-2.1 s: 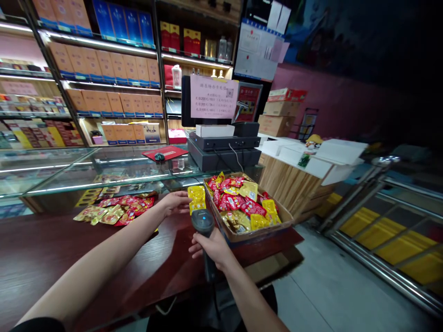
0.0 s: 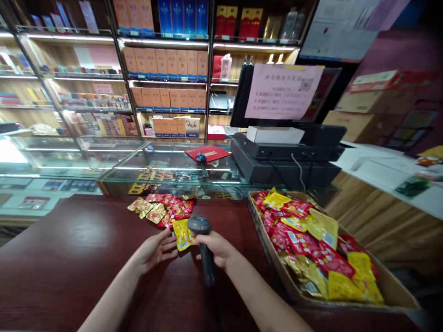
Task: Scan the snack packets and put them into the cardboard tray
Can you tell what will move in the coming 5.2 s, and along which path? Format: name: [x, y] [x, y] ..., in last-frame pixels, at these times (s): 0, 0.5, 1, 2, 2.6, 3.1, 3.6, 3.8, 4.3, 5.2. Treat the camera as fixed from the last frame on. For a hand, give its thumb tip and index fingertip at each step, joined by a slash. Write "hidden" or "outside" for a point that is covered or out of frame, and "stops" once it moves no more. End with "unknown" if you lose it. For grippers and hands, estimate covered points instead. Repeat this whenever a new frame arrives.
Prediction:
handheld barcode scanner: [204, 240] [241, 245] [251, 250] [229, 231] [220, 224] [230, 223] [301, 221] [367, 232] [356, 236] [208, 204]
yellow snack packet: [183, 233] [216, 228] [228, 213] [220, 198] [215, 194] [216, 196] [258, 200] [300, 202] [312, 209] [312, 209]
pile of red and gold snack packets: [161, 209] [161, 209] [161, 209] [161, 209] [161, 209] [161, 209] [161, 209] [161, 209] [161, 209] [171, 210]
left hand: [173, 229]/[178, 232] [220, 230]/[222, 224] [230, 212]/[225, 212] [220, 199]/[216, 199] [213, 194]/[211, 192] [214, 194]/[212, 192] [256, 191]/[260, 193] [296, 186]/[301, 192] [276, 192]/[279, 196] [184, 204]/[180, 195]
right hand: [194, 243]/[193, 237] [230, 246]/[227, 236] [239, 251]/[236, 244] [221, 233]/[220, 236] [213, 228]/[211, 232] [222, 222]/[221, 221] [290, 212]/[285, 205] [352, 217]/[341, 210] [341, 222]/[332, 213] [201, 203]/[201, 202]

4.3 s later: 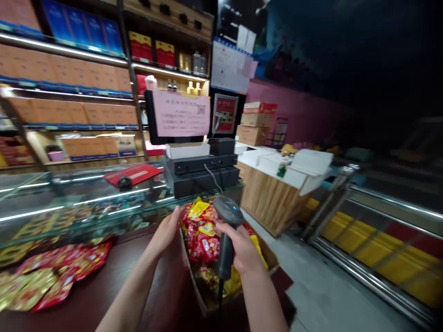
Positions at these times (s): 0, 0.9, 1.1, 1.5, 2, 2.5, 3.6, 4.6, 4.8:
handheld barcode scanner: [227, 231] [117, 243] [137, 244] [158, 257] [155, 265] [158, 263] [157, 254] [261, 240] [244, 242]
red snack packet: hidden hidden hidden hidden [142, 261] [144, 242] [146, 242] [242, 244] hidden
pile of red and gold snack packets: [52, 275] [72, 269] [99, 266] [130, 262] [122, 261] [116, 262] stops
left hand: [178, 208]/[187, 209] [87, 253]/[83, 241] [117, 250]/[112, 237] [136, 248]/[137, 236] [147, 258]/[147, 268] [142, 235]/[146, 233] [143, 235]/[146, 230] [212, 202]/[219, 203] [195, 207]/[205, 208]
right hand: [216, 223]/[216, 215] [106, 246]/[107, 243] [125, 244]/[126, 241] [144, 252]/[147, 245] [147, 261]/[150, 256] [144, 259]/[146, 264] [144, 253]/[148, 247] [249, 229]/[246, 220] [231, 234]/[229, 224]

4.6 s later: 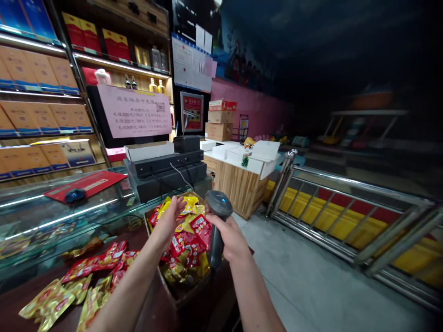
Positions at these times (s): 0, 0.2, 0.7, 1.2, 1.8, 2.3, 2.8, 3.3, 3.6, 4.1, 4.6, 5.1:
handheld barcode scanner: [217, 221] [203, 227] [115, 252] [89, 247] [106, 244] [116, 273] [118, 297] [102, 314] [107, 310] [130, 274] [188, 211] [192, 214]
gold snack packet: [83, 248] [83, 248] [83, 246] [82, 244] [87, 241] [99, 260] [110, 256] [105, 257] [107, 254] [126, 257] [175, 206] [181, 213]
left hand: [174, 197]/[184, 197] [157, 205]/[170, 204] [51, 243]/[77, 237] [62, 256]/[66, 247] [71, 255]/[80, 252] [81, 255]/[84, 255] [96, 262]/[98, 261] [88, 262]/[87, 262] [89, 261]/[87, 264] [97, 253]/[109, 253] [155, 194]/[169, 199] [151, 197]/[160, 202]
right hand: [206, 214]/[206, 207] [190, 222]/[191, 213] [96, 255]/[102, 245] [78, 250]/[78, 246] [94, 247]/[97, 242] [104, 277]/[103, 267] [98, 305]/[103, 292] [80, 322]/[86, 329] [85, 317]/[91, 313] [114, 270]/[121, 261] [174, 206]/[177, 202] [180, 209]/[183, 205]

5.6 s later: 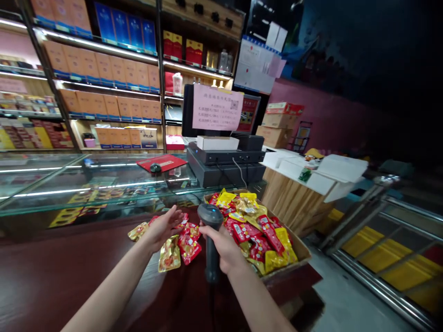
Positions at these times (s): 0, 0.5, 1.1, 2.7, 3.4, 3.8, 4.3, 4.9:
handheld barcode scanner: [212, 233] [204, 241] [194, 243] [217, 234] [294, 211] [270, 217] [198, 243] [190, 233]
red snack packet: [189, 247] [189, 247] [178, 247] [198, 228] [266, 212] hidden hidden hidden
gold snack packet: [169, 255] [169, 255] [169, 255] [169, 255] [169, 255] [169, 255] [169, 255] [173, 230]
left hand: [177, 206]/[184, 212] [182, 225]/[181, 235] [180, 230]/[179, 233] [185, 203]/[196, 215] [250, 178]/[255, 192] [216, 183]/[224, 196] [166, 223]/[168, 230] [181, 233]/[183, 227]
right hand: [200, 227]/[201, 221] [194, 234]/[195, 230] [185, 236]/[185, 231] [207, 228]/[207, 223] [283, 204]/[278, 198] [260, 211]/[255, 202] [188, 242]/[187, 236] [181, 229]/[181, 226]

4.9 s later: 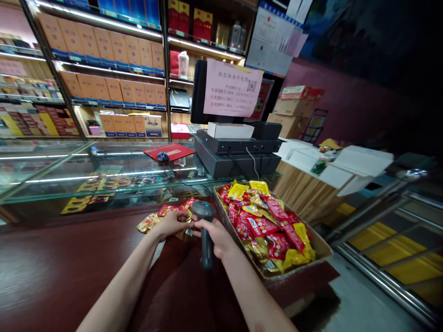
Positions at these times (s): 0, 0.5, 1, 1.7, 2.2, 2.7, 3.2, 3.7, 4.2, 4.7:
handheld barcode scanner: [205, 227] [193, 222] [187, 226] [202, 219] [248, 217] [337, 231] [294, 226] [216, 221] [205, 215] [218, 233]
gold snack packet: [184, 221] [177, 200] [174, 199] [183, 212] [214, 215] [271, 234] [274, 236] stops
red snack packet: hidden hidden hidden hidden hidden hidden hidden [195, 206] [190, 203] [198, 215]
left hand: [194, 226]/[195, 220] [182, 202]/[179, 197] [176, 200]/[174, 192] [187, 202]/[192, 203] [215, 194]/[228, 203] [276, 198]/[280, 206] [222, 192]/[232, 201] [181, 188]/[189, 193] [190, 217]/[193, 207] [193, 210]/[193, 210]
right hand: [196, 223]/[195, 219] [182, 219]/[183, 222] [176, 225]/[179, 229] [191, 215]/[190, 211] [235, 212]/[231, 204] [324, 221]/[310, 214] [279, 219]/[273, 211] [205, 216]/[206, 211] [195, 210]/[196, 210] [208, 226]/[209, 222]

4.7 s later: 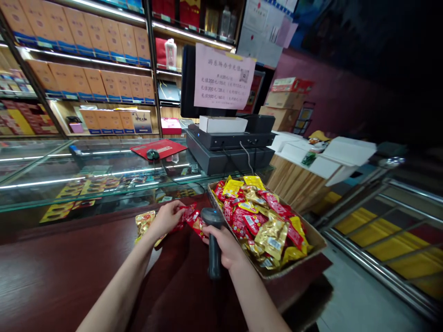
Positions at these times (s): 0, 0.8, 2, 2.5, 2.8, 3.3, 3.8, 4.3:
handheld barcode scanner: [214, 234] [219, 239] [197, 250] [240, 234] [267, 219] [265, 231] [221, 253] [221, 252]
red snack packet: [192, 217] [198, 213] [180, 206] [218, 222] [252, 201] hidden hidden hidden
left hand: [186, 211]/[187, 211] [195, 210]/[195, 203] [180, 203]/[178, 202] [203, 200]/[212, 206] [241, 177]/[244, 188] [228, 183]/[226, 191] [198, 207]/[201, 211] [201, 245]/[209, 229]
right hand: [203, 227]/[204, 223] [208, 231]/[210, 222] [184, 251]/[185, 245] [227, 227]/[226, 219] [255, 212]/[252, 203] [252, 224]/[248, 215] [209, 252]/[209, 239] [209, 248]/[209, 233]

